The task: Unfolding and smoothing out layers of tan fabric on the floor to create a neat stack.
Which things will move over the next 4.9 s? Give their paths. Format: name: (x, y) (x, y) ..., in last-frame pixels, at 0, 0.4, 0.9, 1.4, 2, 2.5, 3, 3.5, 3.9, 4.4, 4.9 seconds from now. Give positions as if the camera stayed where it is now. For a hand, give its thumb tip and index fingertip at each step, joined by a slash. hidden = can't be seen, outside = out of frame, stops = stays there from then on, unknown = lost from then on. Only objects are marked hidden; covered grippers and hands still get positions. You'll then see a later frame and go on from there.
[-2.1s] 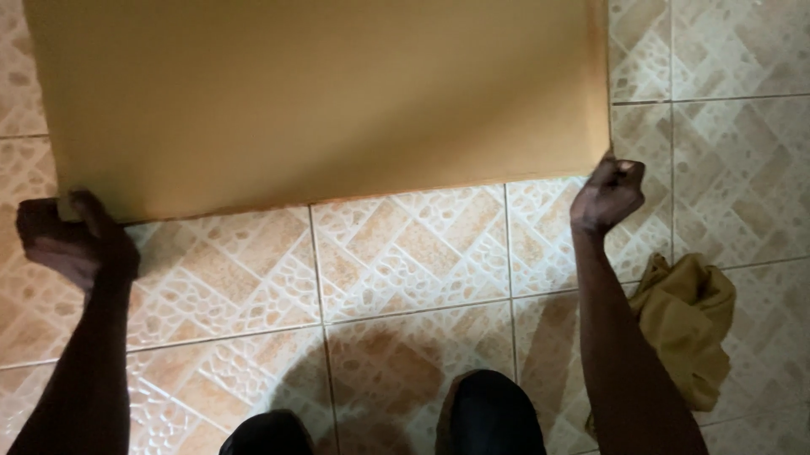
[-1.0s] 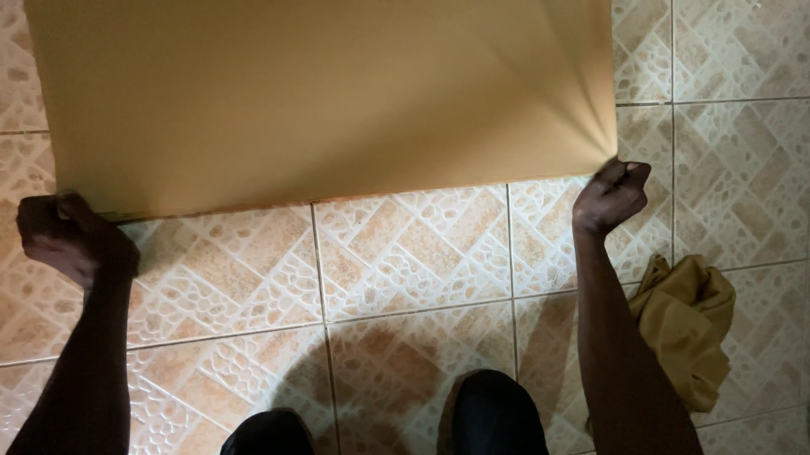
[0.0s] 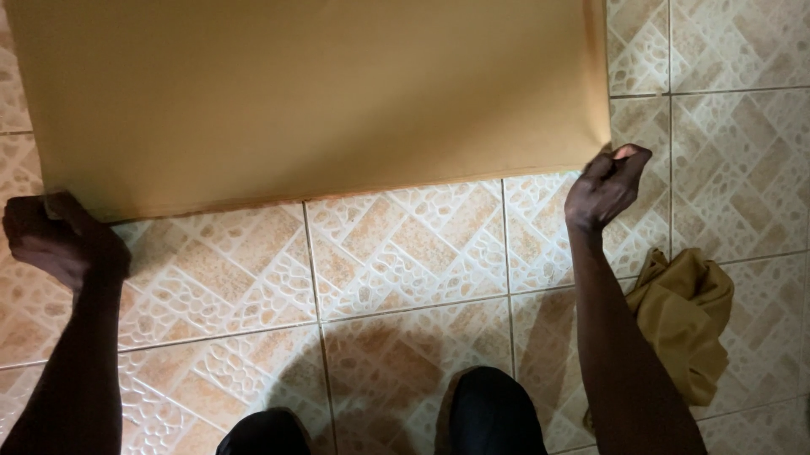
tan fabric sheet: (319, 94) (320, 92) (330, 100) (356, 49) (307, 70) stops
left hand: (50, 205)/(57, 220) (39, 206)/(48, 215) (42, 205)/(49, 223) (137, 222)/(83, 201) (268, 211)/(231, 180) (270, 211)/(236, 185) (269, 211)/(235, 182) (259, 216)/(220, 185) (257, 221)/(220, 194) (263, 220)/(226, 193) (266, 220)/(229, 193)
right hand: (613, 156)/(615, 157) (620, 163)/(620, 162) (608, 149)/(612, 157) (568, 172)/(586, 184) (542, 159)/(547, 142) (598, 214)/(616, 191) (444, 226)/(447, 199) (431, 228)/(438, 214) (428, 243)/(432, 212) stops

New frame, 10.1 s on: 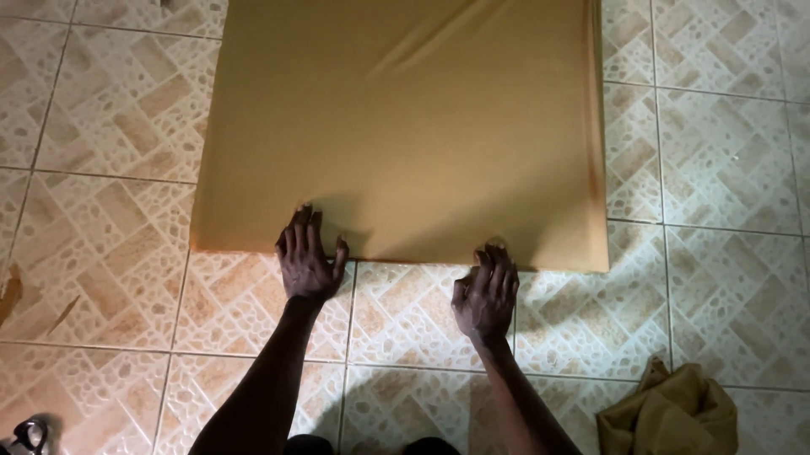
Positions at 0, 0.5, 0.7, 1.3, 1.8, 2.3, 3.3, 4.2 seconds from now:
tan fabric sheet: hidden outside outside outside outside outside outside (360, 90)
left hand: (343, 238)/(321, 213) (345, 252)/(317, 220) (339, 247)/(319, 223) outside (306, 231)/(309, 172) (372, 287)/(357, 277) (405, 235)/(375, 205) outside
right hand: (469, 276)/(476, 250) (463, 281)/(481, 248) (469, 279)/(479, 251) (373, 213)/(371, 206) (295, 148)/(308, 150) (398, 189)/(393, 191) (396, 286)/(394, 280) outside

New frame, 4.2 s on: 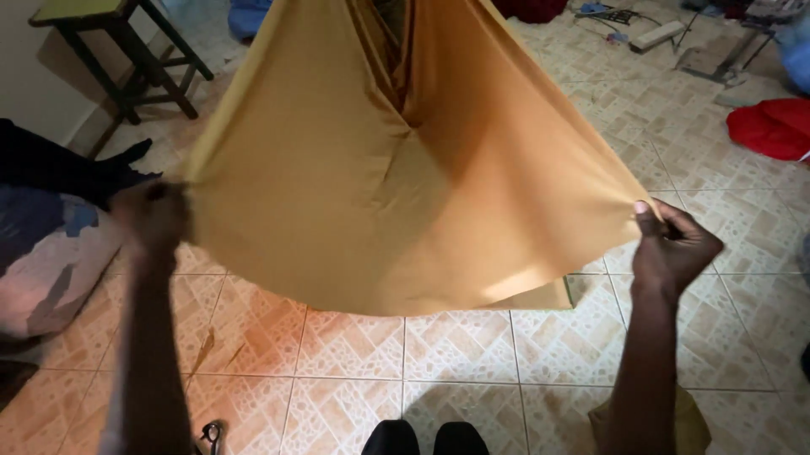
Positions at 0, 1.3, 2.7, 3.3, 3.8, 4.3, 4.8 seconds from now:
tan fabric sheet: (418, 171) (405, 151) (346, 136) (349, 135) (343, 129) (339, 137) (408, 196)
left hand: (172, 190)/(184, 196) (399, 233)/(405, 234) unknown
right hand: (638, 213)/(652, 200) (404, 251)/(404, 249) (368, 333)/(365, 340) (386, 340)/(388, 355) (399, 328)/(391, 329) (521, 264)/(514, 268) (564, 258)/(562, 260)

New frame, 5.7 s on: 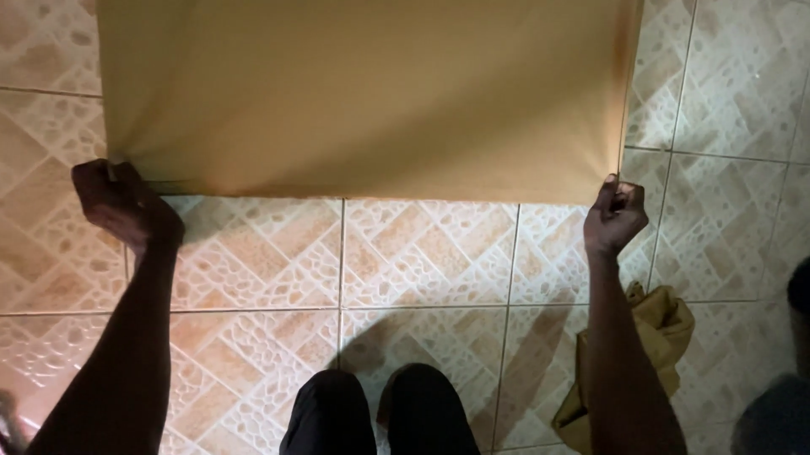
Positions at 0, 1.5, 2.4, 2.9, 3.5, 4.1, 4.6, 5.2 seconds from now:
tan fabric sheet: (367, 91) (387, 85) (392, 96) (389, 91) (363, 77) (369, 77) (373, 83) (379, 86)
left hand: (112, 164)/(117, 175) (110, 169)/(113, 184) (113, 164)/(113, 180) (114, 167)/(119, 178) (128, 155)/(120, 173) (135, 161)/(127, 177) (138, 162)/(129, 178) (119, 160)/(122, 180)
right hand: (612, 178)/(610, 194) (614, 208)/(614, 211) (611, 204)/(609, 210) (619, 210)/(620, 212) (532, 128)/(559, 95) (583, 125)/(618, 101) (605, 200)/(616, 200) (613, 199)/(612, 207)

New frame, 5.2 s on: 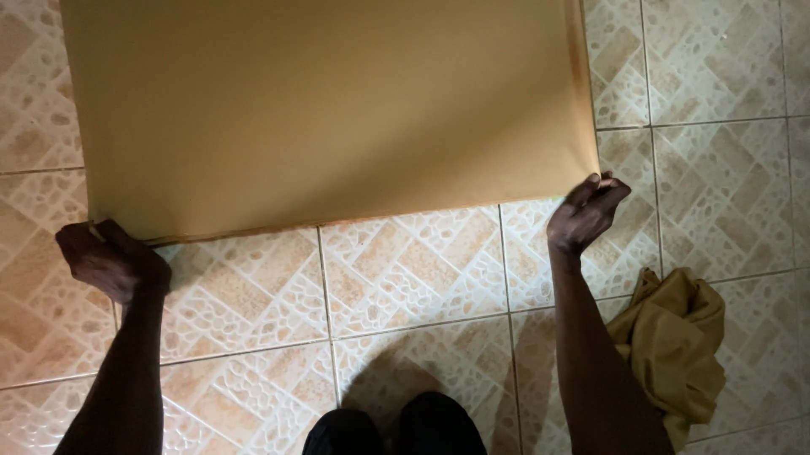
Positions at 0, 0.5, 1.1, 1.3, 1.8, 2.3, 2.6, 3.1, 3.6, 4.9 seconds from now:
tan fabric sheet: (332, 104) (336, 104) (345, 84) (364, 58) (368, 22) (372, 27) (369, 27) (362, 30) (357, 33) (350, 30)
left hand: (94, 216)/(103, 234) (89, 224)/(99, 233) (112, 212)/(102, 233) (109, 218)/(102, 230) (108, 220)/(83, 220) (241, 248)/(194, 217) (247, 252)/(197, 217) (248, 253)/(195, 220) (244, 253)/(195, 220) (240, 254)/(191, 223)
right hand: (597, 178)/(599, 186) (599, 194)/(598, 185) (595, 181)/(603, 185) (595, 196)/(606, 187) (586, 199)/(598, 188) (591, 198)/(607, 186) (596, 195)/(608, 181) (592, 193)/(607, 179) (589, 194)/(604, 184) (581, 199)/(599, 187)

